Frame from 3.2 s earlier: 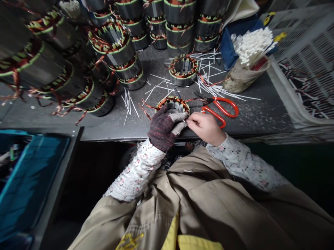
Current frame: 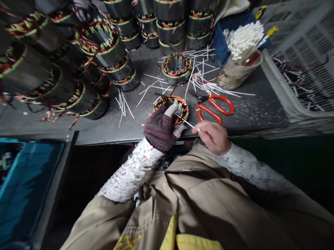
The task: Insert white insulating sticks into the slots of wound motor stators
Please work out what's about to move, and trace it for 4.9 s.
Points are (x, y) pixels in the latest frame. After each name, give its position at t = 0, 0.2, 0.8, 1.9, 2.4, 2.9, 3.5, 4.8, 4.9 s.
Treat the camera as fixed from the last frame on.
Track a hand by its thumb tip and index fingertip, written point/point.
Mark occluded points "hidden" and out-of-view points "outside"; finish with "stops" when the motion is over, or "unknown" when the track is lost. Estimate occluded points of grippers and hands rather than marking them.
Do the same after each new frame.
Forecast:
wound motor stator: (172, 112) (172, 112) (170, 112) (178, 113) (181, 112) (173, 112) stops
white plastic stick: (185, 122) (186, 121) (181, 123) (172, 93) (175, 89) (174, 76) stops
white plastic stick: hidden hidden hidden hidden (245, 60) (202, 112) (196, 130) stops
left hand: (184, 126)/(180, 108) (181, 122)/(181, 109) (181, 124)/(185, 120) unknown
right hand: (198, 132)/(194, 136) (188, 121)/(187, 127) (183, 126)/(189, 134) (190, 127)/(181, 124) (240, 62)/(243, 65) (209, 139)/(201, 140) (216, 142)/(206, 148) (213, 135)/(203, 143) (210, 133)/(201, 141)

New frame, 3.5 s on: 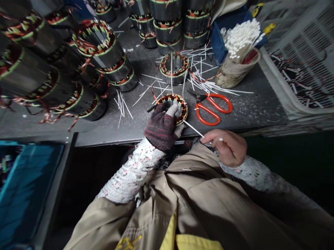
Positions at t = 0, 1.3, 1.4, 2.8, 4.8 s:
white plastic stick: (184, 83) (185, 83) (185, 83) (186, 83) (179, 95)
white plastic stick: (172, 75) (171, 74) (172, 74) (173, 75) (174, 84)
white plastic stick: (194, 129) (193, 129) (192, 129) (186, 122) (169, 111)
left hand: (182, 125)/(182, 104) (182, 125)/(179, 103) (183, 124)/(179, 103) (180, 120)/(182, 116) (177, 133)/(170, 126)
right hand: (214, 141)/(205, 147) (211, 133)/(202, 141) (208, 132)/(200, 140) (190, 118)/(184, 123) (216, 113)/(208, 96)

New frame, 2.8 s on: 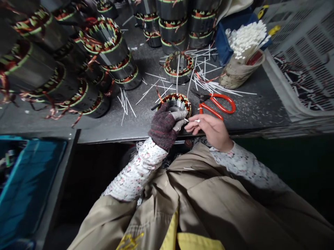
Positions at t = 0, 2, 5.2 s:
wound motor stator: (174, 110) (172, 115) (80, 24)
wound motor stator: (178, 67) (178, 67) (175, 99)
white plastic stick: (190, 83) (182, 94) hidden
white plastic stick: (178, 74) (178, 84) hidden
white plastic stick: (190, 121) (172, 110) hidden
left hand: (184, 119)/(186, 115) (180, 132)/(173, 125) (176, 115)/(175, 109)
right hand: (193, 117)/(188, 122) (219, 113)/(210, 96) (231, 84)/(225, 86)

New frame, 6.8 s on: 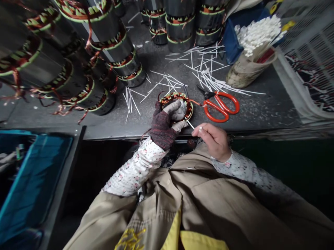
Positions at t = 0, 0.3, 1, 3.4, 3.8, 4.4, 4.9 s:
white plastic stick: (190, 125) (187, 121) (187, 121) (195, 83) stops
white plastic stick: hidden hidden hidden (244, 77) (202, 127) (202, 126) (193, 120)
left hand: (187, 123)/(180, 103) (187, 125)/(176, 99) (183, 119)/(187, 115) (192, 123)/(187, 118) (190, 123)/(188, 105) (190, 124)/(182, 97) (188, 118)/(192, 115)
right hand: (199, 129)/(194, 138) (197, 127)/(191, 135) (188, 119)/(191, 128) (241, 82)/(242, 81) (214, 137)/(212, 142) (216, 136)/(215, 143) (196, 120)/(194, 127)

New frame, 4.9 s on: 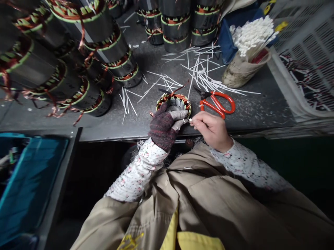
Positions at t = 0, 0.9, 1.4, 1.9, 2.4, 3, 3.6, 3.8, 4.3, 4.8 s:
wound motor stator: (174, 110) (174, 109) (183, 109) (185, 108) (179, 110) (178, 109) (177, 109) stops
white plastic stick: (192, 81) (192, 81) (202, 81) (200, 79) (197, 80) (191, 73) (183, 83) stops
white plastic stick: (188, 121) (194, 122) (197, 110) (189, 118) (181, 74) (182, 71) (178, 71) stops
white plastic stick: hidden hidden hidden hidden (247, 56) (242, 75) (199, 128) (199, 127) (191, 119) (191, 120)
left hand: (184, 119)/(187, 116) (184, 121)/(179, 121) (182, 122)/(188, 111) (177, 125)/(179, 121) (187, 124)/(184, 121) (188, 124)/(185, 119) (188, 123)/(188, 103) (188, 123)/(188, 101) (186, 118)/(190, 113) (186, 119)/(190, 117)
right hand: (192, 121)/(190, 128) (208, 121)/(211, 136) (199, 113)/(196, 116) (193, 119)/(189, 120) (242, 58)/(240, 61) (236, 82)/(237, 81) (216, 136)/(211, 143) (217, 133)/(212, 143) (194, 119)/(193, 126) (193, 119)/(196, 127)

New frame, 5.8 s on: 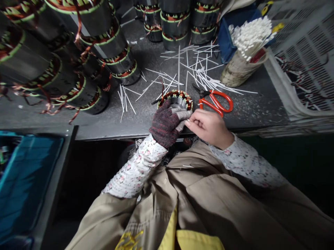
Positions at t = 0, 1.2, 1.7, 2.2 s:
wound motor stator: (175, 106) (176, 109) (172, 114) (172, 113)
red-handled scissors: (211, 98) (209, 102) (202, 112) (214, 121)
white plastic stick: (179, 67) (181, 72) (179, 74) hidden
white plastic stick: (188, 120) hidden hidden (198, 119)
left hand: (187, 121)/(190, 116) (188, 127)/(178, 117) (181, 133)/(172, 123) (182, 132)/(176, 119)
right hand: (187, 121)/(193, 128) (218, 109)/(211, 92) (196, 113)/(195, 100) (208, 122)/(199, 111)

